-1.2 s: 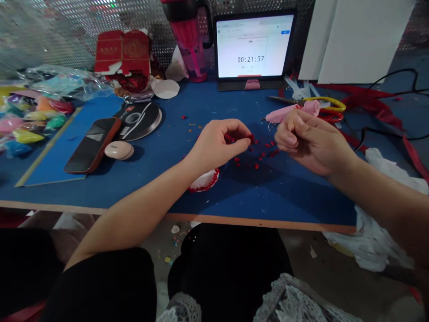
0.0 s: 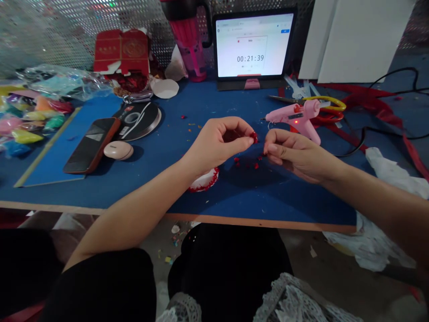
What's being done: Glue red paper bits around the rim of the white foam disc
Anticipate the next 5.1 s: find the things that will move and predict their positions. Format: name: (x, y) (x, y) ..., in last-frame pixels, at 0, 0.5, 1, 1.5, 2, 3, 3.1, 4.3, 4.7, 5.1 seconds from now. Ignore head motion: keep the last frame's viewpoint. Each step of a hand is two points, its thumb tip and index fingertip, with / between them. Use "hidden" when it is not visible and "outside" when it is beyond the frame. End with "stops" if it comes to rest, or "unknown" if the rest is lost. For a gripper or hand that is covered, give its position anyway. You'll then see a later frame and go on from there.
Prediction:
white foam disc with red paper rim: (202, 178) (202, 178) (202, 178) (202, 178) (202, 178) (203, 169) (209, 169) (238, 191) (236, 191) (231, 180)
small red paper bit: (255, 138) (239, 128) hidden hidden hidden hidden hidden hidden hidden hidden
small red paper bit: hidden (273, 145) (265, 156) (258, 156) (237, 128) hidden hidden hidden hidden hidden
left hand: (253, 142)/(254, 141) (239, 138)/(239, 134) (269, 161)/(264, 161) (258, 159)/(257, 158) (234, 128)/(230, 127) (245, 127)/(242, 131) (250, 126)/(246, 129) (238, 180)/(233, 173) (235, 181)/(229, 174) (231, 169)/(222, 160)
right hand: (266, 147)/(272, 154) (279, 135)/(282, 144) (268, 148)/(274, 157) (270, 146)/(276, 155) (275, 146)/(283, 154) (270, 136)/(277, 144) (265, 141)/(269, 148) (272, 153)/(278, 175) (266, 150)/(275, 167) (267, 145)/(275, 163)

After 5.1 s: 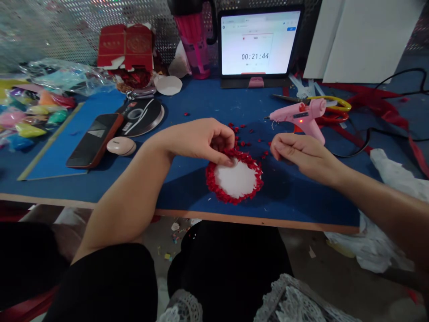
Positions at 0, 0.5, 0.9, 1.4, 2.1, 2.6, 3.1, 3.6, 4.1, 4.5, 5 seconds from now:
white foam disc with red paper rim: (235, 177) (236, 166) (233, 163) (235, 162) (239, 137) (245, 139) (235, 127) (234, 126) (225, 105) (265, 111) (254, 91)
left hand: (235, 166)/(225, 158) (234, 156)/(224, 148) (231, 155)/(221, 145) (232, 154)/(222, 145) (233, 133)/(227, 126) (235, 136)/(234, 127) (229, 121)/(232, 113) (229, 123)/(224, 117) (219, 101)/(214, 97) (258, 110)/(233, 114) (241, 89)/(219, 103)
right hand: (272, 143)/(279, 161) (257, 185)/(259, 182) (269, 160)/(277, 178) (288, 143)/(294, 162) (264, 152)/(258, 165) (262, 152)/(262, 164) (274, 144)/(279, 157) (295, 135)/(304, 156) (297, 116)/(306, 134) (248, 165)/(244, 162) (267, 144)/(276, 166)

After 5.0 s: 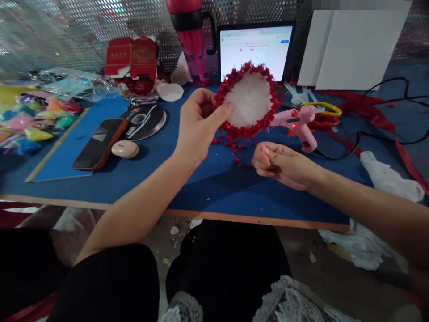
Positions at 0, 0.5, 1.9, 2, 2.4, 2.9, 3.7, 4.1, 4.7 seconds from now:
white foam disc with red paper rim: (247, 100) (199, 96) (199, 164) stops
left hand: (237, 98)/(217, 110) (193, 100)/(187, 92) (265, 201)/(262, 202) (267, 200)/(261, 202) (269, 157)/(265, 163) (277, 147)/(275, 155) (262, 191)/(258, 193) (272, 160)/(263, 165) (274, 152)/(262, 157)
right hand: (260, 147)/(269, 166) (295, 117)/(306, 137) (307, 129)/(300, 141) (299, 129)/(291, 139) (284, 138)/(276, 147) (278, 155)/(276, 159) (285, 138)/(283, 147) (274, 149)/(269, 156) (275, 153)/(277, 162)

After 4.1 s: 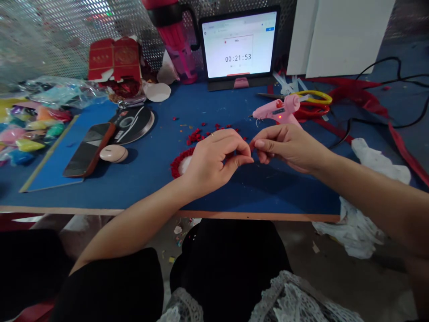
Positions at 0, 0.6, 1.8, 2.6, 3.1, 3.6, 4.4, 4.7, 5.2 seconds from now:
left hand: (254, 156)/(246, 161) (254, 147)/(244, 153) (250, 152)/(250, 153) (266, 172)/(267, 173) (245, 159)/(245, 161) (249, 148)/(248, 152) (244, 133)/(241, 137) (244, 132)/(244, 140) (249, 150)/(257, 150)
right hand: (252, 144)/(251, 151) (252, 148)/(259, 157) (252, 159)/(256, 159) (266, 127)/(271, 135) (258, 146)/(257, 145) (251, 162)/(256, 160) (253, 142)/(259, 145) (249, 161)/(255, 161) (249, 157)/(253, 152)

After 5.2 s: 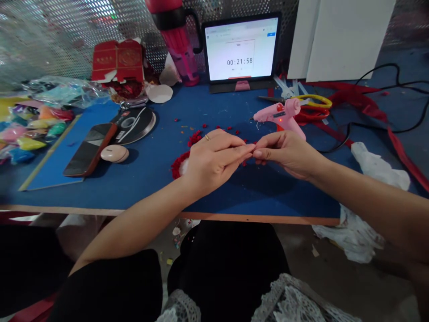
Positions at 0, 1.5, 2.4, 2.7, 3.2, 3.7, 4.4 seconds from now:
left hand: (250, 153)/(257, 152) (246, 153)/(249, 158) (245, 136)/(232, 140) (231, 127)/(217, 130) (259, 150)/(240, 138) (251, 150)/(240, 139) (261, 160)/(249, 158)
right hand: (250, 160)/(254, 155) (274, 113)/(242, 142) (271, 125)/(230, 132) (266, 121)/(247, 140) (245, 160)/(245, 153) (250, 153)/(256, 154) (250, 159)/(255, 154)

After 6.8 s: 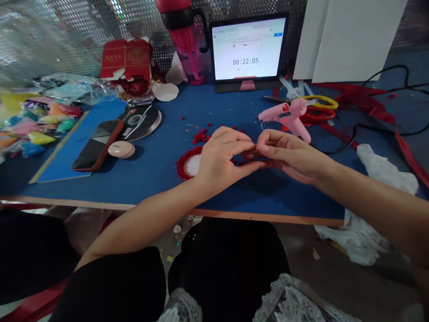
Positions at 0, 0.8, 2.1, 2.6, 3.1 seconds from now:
left hand: (267, 163)/(256, 153) (254, 142)/(258, 147) unknown
right hand: (258, 146)/(263, 151) (255, 143)/(260, 148) (259, 136)/(264, 140) stops

